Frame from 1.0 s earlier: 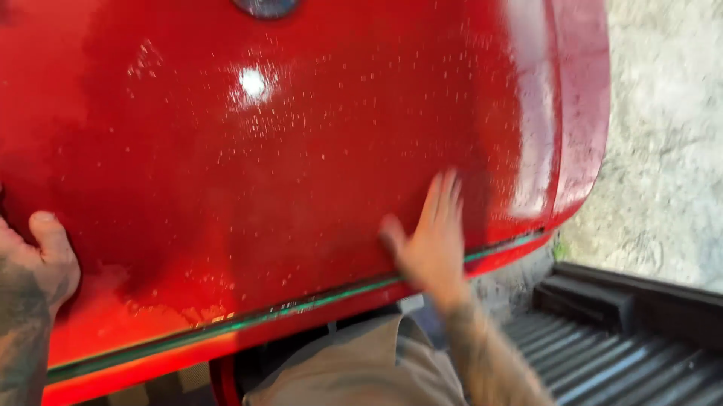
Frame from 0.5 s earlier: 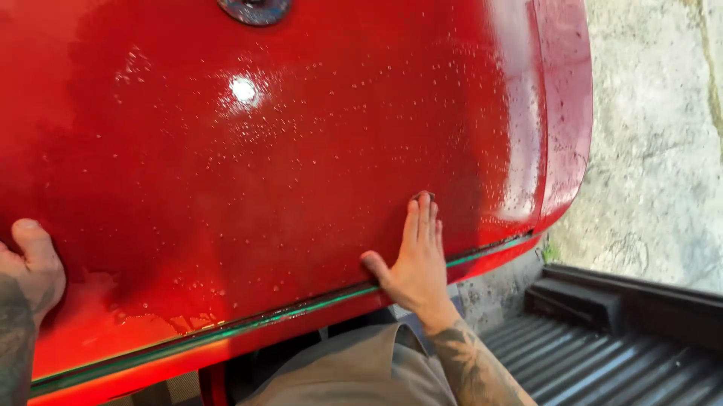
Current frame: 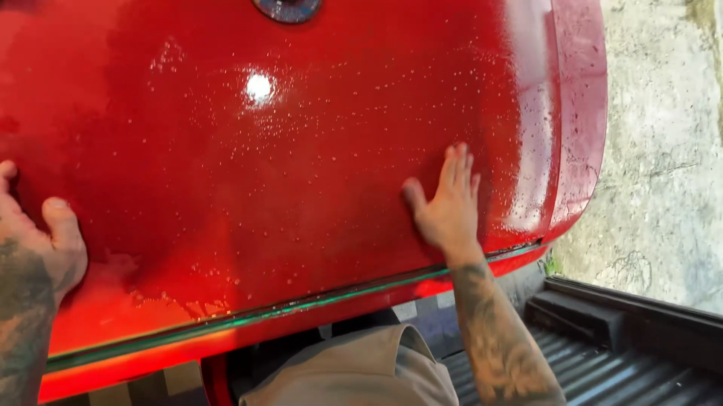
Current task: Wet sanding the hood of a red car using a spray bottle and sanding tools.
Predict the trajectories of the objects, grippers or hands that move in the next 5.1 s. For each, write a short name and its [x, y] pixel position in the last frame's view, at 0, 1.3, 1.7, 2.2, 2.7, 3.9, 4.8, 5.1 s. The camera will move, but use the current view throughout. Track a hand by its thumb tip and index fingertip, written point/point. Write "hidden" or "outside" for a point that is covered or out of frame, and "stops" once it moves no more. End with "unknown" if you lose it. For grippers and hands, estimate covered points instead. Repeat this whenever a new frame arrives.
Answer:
small dark brown sanding pad: hidden hidden hidden hidden hidden [210, 217] [322, 213] [307, 218]
left hand: [51, 201]/[11, 161] [70, 206]/[23, 169] [70, 200]/[23, 171] [59, 216]/[10, 187] [57, 218]/[5, 188] [58, 217]/[2, 188] [58, 214]/[1, 182] [68, 217]/[5, 191]
right hand: [405, 183]/[455, 148] [396, 171]/[454, 142] [330, 172]/[388, 130] [443, 164]/[496, 151] [419, 188]/[472, 164] [170, 311]/[208, 212] [274, 292]/[300, 214] [431, 234]/[476, 198]

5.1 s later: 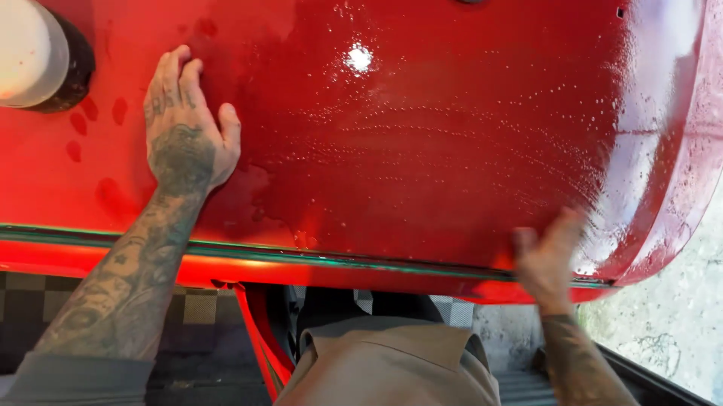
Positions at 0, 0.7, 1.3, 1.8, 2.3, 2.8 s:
small dark brown sanding pad: [432, 178] [397, 179] [409, 205] [392, 216] [446, 245] [367, 221]
right hand: [518, 230]/[567, 211] [353, 260]/[391, 187] [366, 283]/[391, 210] [359, 287]/[370, 217] [414, 310]/[418, 249] [359, 292]/[357, 231]

